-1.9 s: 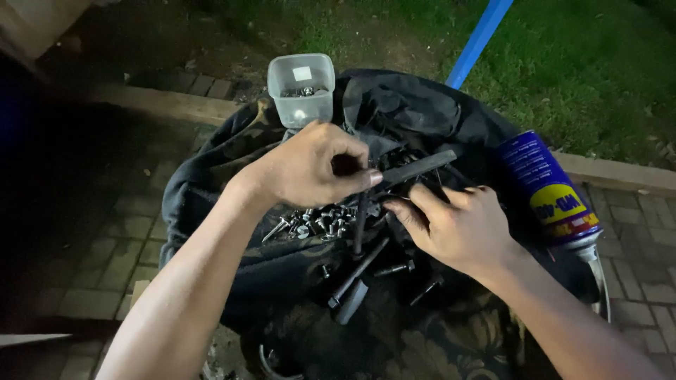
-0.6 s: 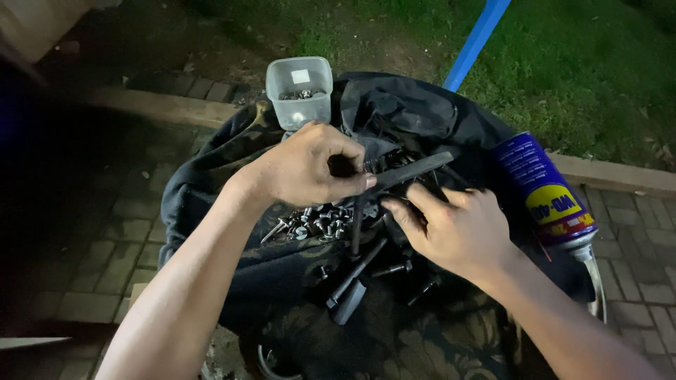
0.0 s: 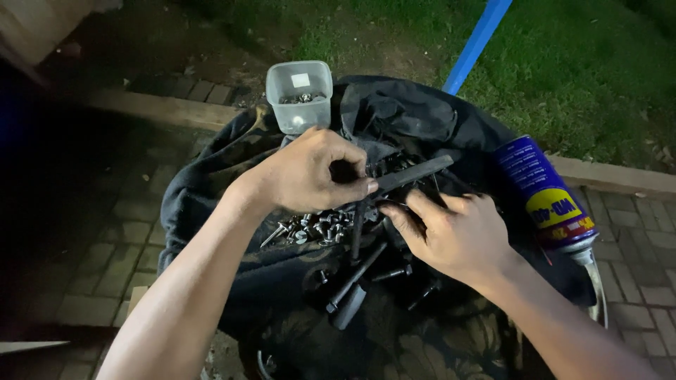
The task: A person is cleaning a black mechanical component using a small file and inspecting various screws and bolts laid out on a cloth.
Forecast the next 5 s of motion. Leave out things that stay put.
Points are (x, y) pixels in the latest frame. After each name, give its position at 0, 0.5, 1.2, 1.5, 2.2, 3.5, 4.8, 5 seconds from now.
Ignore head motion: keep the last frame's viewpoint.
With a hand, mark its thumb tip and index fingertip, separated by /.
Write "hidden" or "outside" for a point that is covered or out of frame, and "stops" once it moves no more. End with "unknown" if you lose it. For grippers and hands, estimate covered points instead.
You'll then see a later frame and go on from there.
right hand: (386, 205)/(429, 224) (390, 207)/(429, 220) (391, 204)/(433, 221) (393, 204)/(432, 221) (395, 204)/(429, 212) (390, 204)/(424, 210) (381, 211)/(411, 225) (397, 200)/(431, 220)

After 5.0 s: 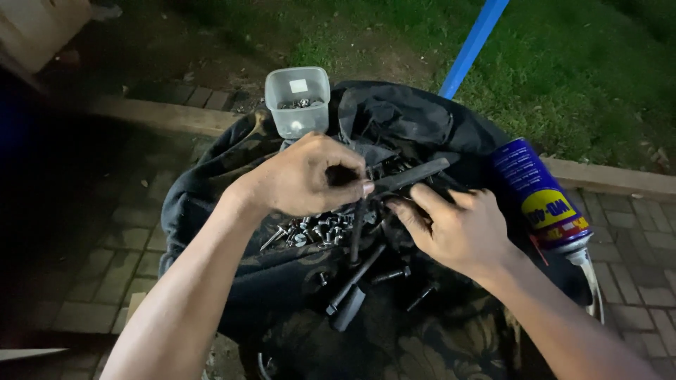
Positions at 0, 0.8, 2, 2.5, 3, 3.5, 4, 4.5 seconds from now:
small metal file: (387, 197) (377, 212) (373, 213) hidden hidden hidden hidden hidden
left hand: (367, 187)/(356, 201) (375, 191)/(363, 208) (366, 184)/(347, 199) (364, 187)/(342, 200) (366, 183)/(351, 193) (372, 180)/(354, 195) (372, 179)/(342, 197) (375, 179)/(343, 201)
right hand: (394, 202)/(428, 222) (382, 214)/(420, 233) (382, 220)/(399, 220) (372, 260)/(395, 252) (381, 222)/(395, 222) (384, 221)/(406, 225) (381, 238)/(401, 235) (379, 235)/(397, 228)

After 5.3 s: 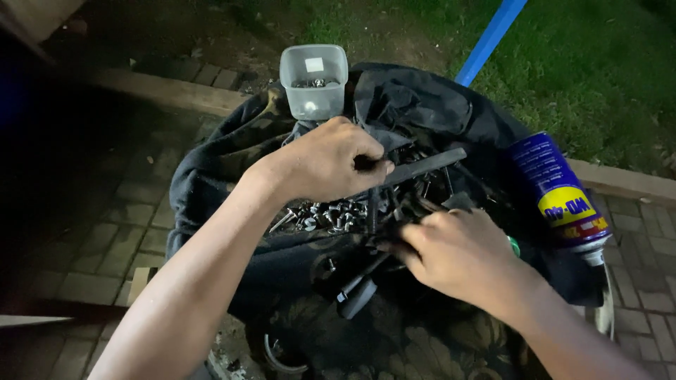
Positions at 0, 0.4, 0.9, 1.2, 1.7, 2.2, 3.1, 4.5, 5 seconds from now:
left hand: (387, 167)/(349, 183) (397, 171)/(351, 181) (389, 168)/(343, 176) (388, 168)/(345, 177) (396, 159)/(353, 181) (393, 161)/(357, 179) (394, 171)/(363, 183) stops
right hand: (407, 250)/(415, 247) (404, 228)/(404, 218) (398, 247)/(412, 240) (400, 243)/(415, 244) (396, 232)/(418, 229) (389, 234)/(411, 231) (389, 234)/(413, 230) (385, 238)/(405, 232) (381, 246)/(410, 248)

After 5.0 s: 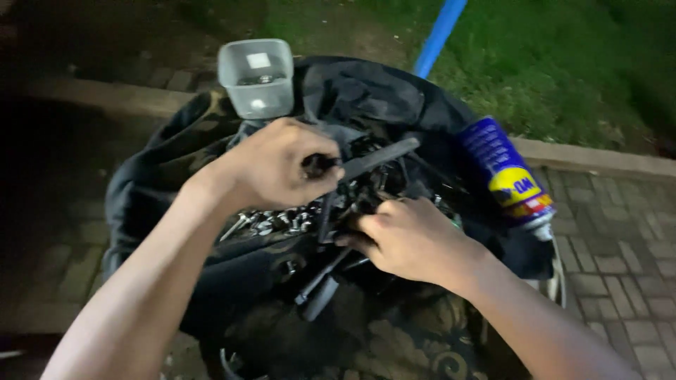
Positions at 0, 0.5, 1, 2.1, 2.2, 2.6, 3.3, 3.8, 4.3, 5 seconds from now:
left hand: (342, 170)/(315, 178) (341, 169)/(306, 179) (345, 176)/(313, 184) (344, 175)/(314, 183) (343, 173)/(318, 184) (338, 172)/(323, 183) (342, 180)/(335, 195) (336, 176)/(332, 189) (336, 170)/(302, 181) (335, 172)/(328, 185)
right hand: (341, 243)/(372, 241) (351, 220)/(367, 216) (348, 241)/(374, 235) (348, 230)/(366, 224) (351, 214)/(367, 213) (354, 246)/(376, 244) (364, 199)/(378, 202) (359, 210)/(382, 213) (345, 218)/(381, 226) (345, 214)/(366, 211)

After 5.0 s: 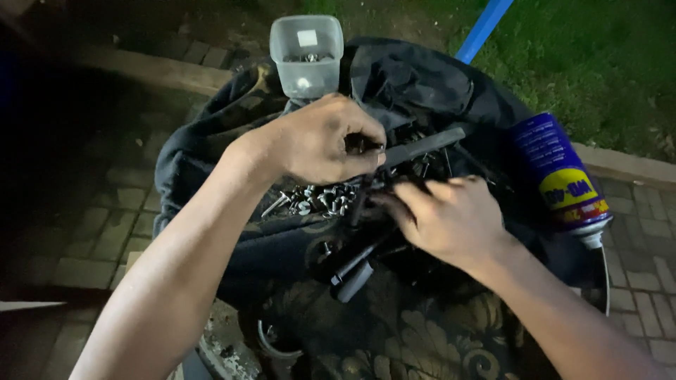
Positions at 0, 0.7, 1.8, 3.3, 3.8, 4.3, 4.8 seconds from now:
long black flanged bolt: (362, 194) (362, 195) (366, 199) (367, 198) (371, 195) (386, 181) (402, 107)
left hand: (381, 156)/(373, 169) (382, 155)/(353, 165) (387, 156)/(356, 163) (387, 152)/(360, 164) (385, 157)/(358, 166) (403, 130)/(368, 158) (358, 34)/(327, 105)
right hand: (384, 200)/(405, 199) (390, 195)/(401, 193) (403, 214)/(406, 208) (417, 218)/(423, 211) (419, 224)/(432, 229) (420, 193)/(480, 213) (435, 179)/(461, 148)

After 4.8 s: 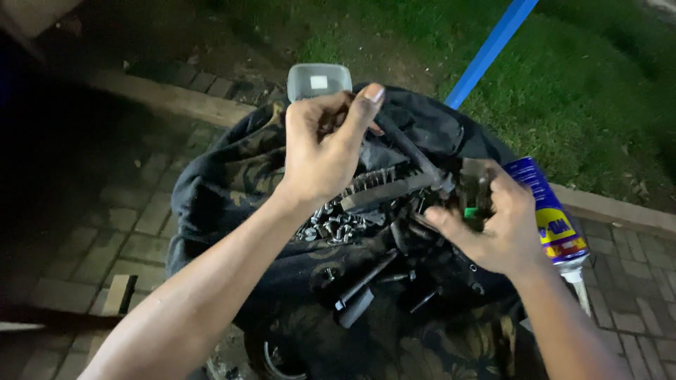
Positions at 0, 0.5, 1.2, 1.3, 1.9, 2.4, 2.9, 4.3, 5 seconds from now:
long black flanged bolt: (409, 150) (472, 160) (473, 166) (474, 167) (479, 167) (477, 164) (474, 164) (471, 170) (446, 160)
small metal file: (473, 179) (555, 200) (566, 204) (566, 206) (562, 205) (556, 202) (543, 202) (544, 223) (512, 217)
left hand: (376, 92)/(345, 144) (425, 131)/(398, 167) (434, 163)/(424, 156) (434, 167)/(425, 156) (438, 175)/(431, 154) (437, 170)/(431, 150) (432, 163)/(424, 147) (415, 155)/(408, 154) (407, 145)/(413, 127)
right hand: (432, 212)/(454, 186) (504, 189)/(483, 189) (519, 178)/(513, 170) (515, 180)/(525, 161) (508, 179)/(540, 148) (502, 176)/(540, 148) (494, 177)/(525, 159) (504, 189)/(530, 162) (471, 190)/(494, 170)

